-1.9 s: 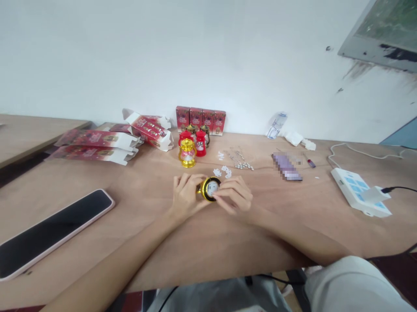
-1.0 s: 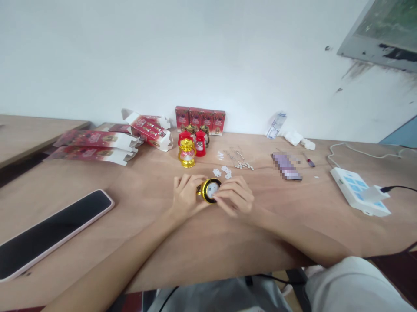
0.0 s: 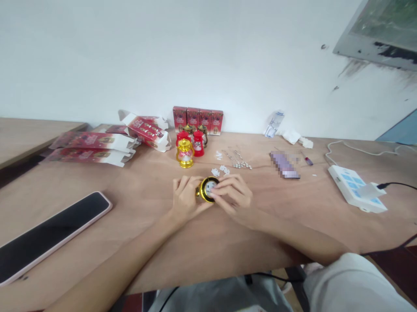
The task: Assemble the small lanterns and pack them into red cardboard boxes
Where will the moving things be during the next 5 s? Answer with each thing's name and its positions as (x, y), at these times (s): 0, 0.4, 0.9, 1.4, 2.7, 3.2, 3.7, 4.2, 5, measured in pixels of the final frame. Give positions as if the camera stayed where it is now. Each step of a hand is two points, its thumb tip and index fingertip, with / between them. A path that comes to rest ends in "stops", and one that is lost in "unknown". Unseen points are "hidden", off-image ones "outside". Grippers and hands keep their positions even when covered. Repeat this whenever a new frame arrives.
right hand: (214, 194)/(211, 196) (216, 194)/(211, 198) (212, 194)/(217, 182) (206, 208)/(212, 191) unknown

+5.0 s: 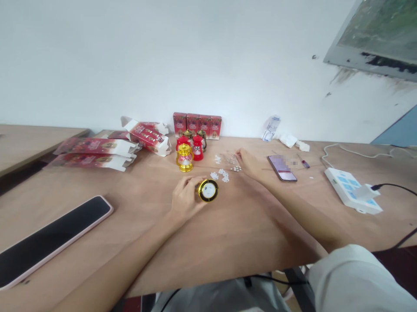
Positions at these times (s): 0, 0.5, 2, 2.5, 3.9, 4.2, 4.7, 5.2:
gold mini lantern: (207, 190) (205, 193) (204, 191) (200, 187) (200, 184) (194, 183) (192, 181) (192, 177)
left hand: (209, 194)/(205, 180) (207, 194)/(207, 182) (206, 192)/(204, 181) (205, 187)/(199, 179) (202, 186)/(198, 173) (203, 184)/(189, 174) (202, 182)/(187, 172) (198, 178)/(186, 167)
right hand: (237, 155)/(236, 157) (235, 158)/(234, 159) (211, 162)/(210, 163) (206, 180)/(204, 181) (226, 165)/(223, 166) (242, 165)/(239, 167) (244, 157)/(241, 159) (240, 156)/(238, 157)

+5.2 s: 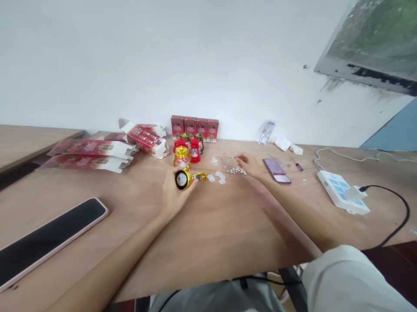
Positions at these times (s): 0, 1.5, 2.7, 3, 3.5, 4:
gold mini lantern: (189, 179) (193, 175) (192, 174) (190, 172) (194, 174) (198, 177)
thin wire lantern handle: (231, 161) (219, 165) (219, 166) (217, 168) (221, 166) (221, 164)
left hand: (195, 179)/(183, 169) (183, 172)/(188, 171) (185, 170)/(185, 171) (181, 168)/(183, 168) (184, 169)/(189, 169) (188, 171)/(192, 171)
right hand: (237, 159)/(235, 159) (222, 161)/(224, 166) (225, 163)/(228, 167) (223, 167)/(226, 169) (227, 165)/(227, 167) (226, 164)/(227, 167)

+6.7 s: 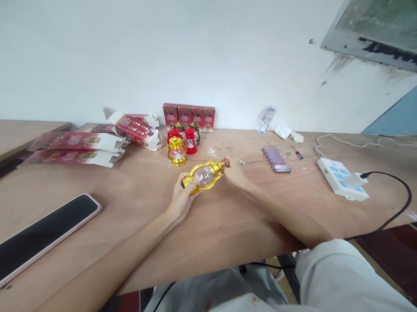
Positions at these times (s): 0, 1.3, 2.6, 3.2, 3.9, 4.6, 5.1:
gold mini lantern: (204, 176) (215, 174) (255, 182) stops
red cardboard lantern box: (77, 141) (77, 141) (209, 124) (209, 125) (198, 135) (201, 142) (206, 119)
left hand: (200, 176)/(193, 179) (203, 182)/(196, 164) (196, 136)/(205, 103) (201, 143)/(213, 126) (212, 143)/(208, 122) (215, 147)/(214, 130) (200, 121)/(187, 89)
right hand: (223, 169)/(219, 166) (212, 182)/(220, 160) (227, 116)/(219, 122) (228, 123)/(222, 109) (222, 128)/(213, 118) (211, 137)/(217, 122) (208, 144)/(212, 116)

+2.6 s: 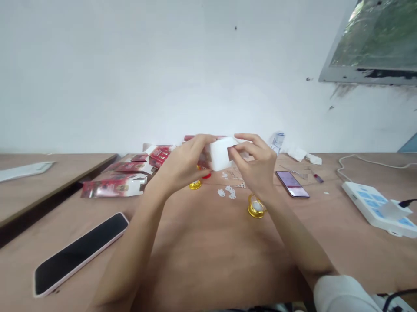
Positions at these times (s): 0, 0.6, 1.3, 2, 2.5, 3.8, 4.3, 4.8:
gold mini lantern: (257, 205) (257, 205) (257, 205) (257, 205) (257, 205) (242, 150) (239, 171) (237, 163)
red cardboard lantern box: (220, 153) (221, 154) (212, 163) (215, 168) (219, 150) (225, 173) (231, 185) (237, 172)
left hand: (210, 164)/(217, 140) (214, 169)/(223, 156) (223, 169)/(219, 154) (225, 173)/(224, 160) (212, 155)/(204, 133) (223, 183)/(216, 158) (231, 193)/(227, 165) (236, 183)/(223, 144)
right hand: (233, 148)/(228, 153) (236, 153)/(231, 142) (228, 159)/(223, 151) (221, 166)/(226, 153) (219, 171)/(222, 149) (243, 148)/(257, 123) (237, 175)/(238, 163) (256, 152)/(251, 141)

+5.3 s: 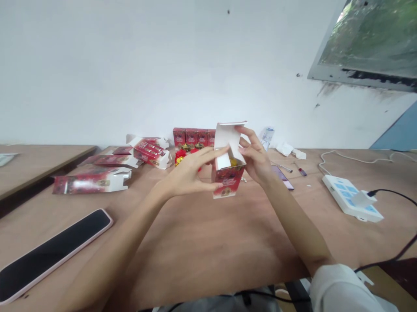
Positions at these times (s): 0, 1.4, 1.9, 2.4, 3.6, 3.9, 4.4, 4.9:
gold mini lantern: (180, 161) (180, 161) (180, 161) (180, 169) (198, 182) (202, 185) (202, 190) (199, 194)
red cardboard lantern box: (227, 173) (225, 155) (226, 140) (222, 140) stops
left hand: (222, 184)/(230, 150) (210, 170)/(205, 149) unknown
right hand: (238, 147)/(232, 128) (230, 157)/(231, 126) (225, 140)/(226, 130) (225, 154)/(223, 146) (235, 181)/(234, 183) (235, 181)/(233, 182) (236, 188)/(236, 186) (212, 192)/(212, 188)

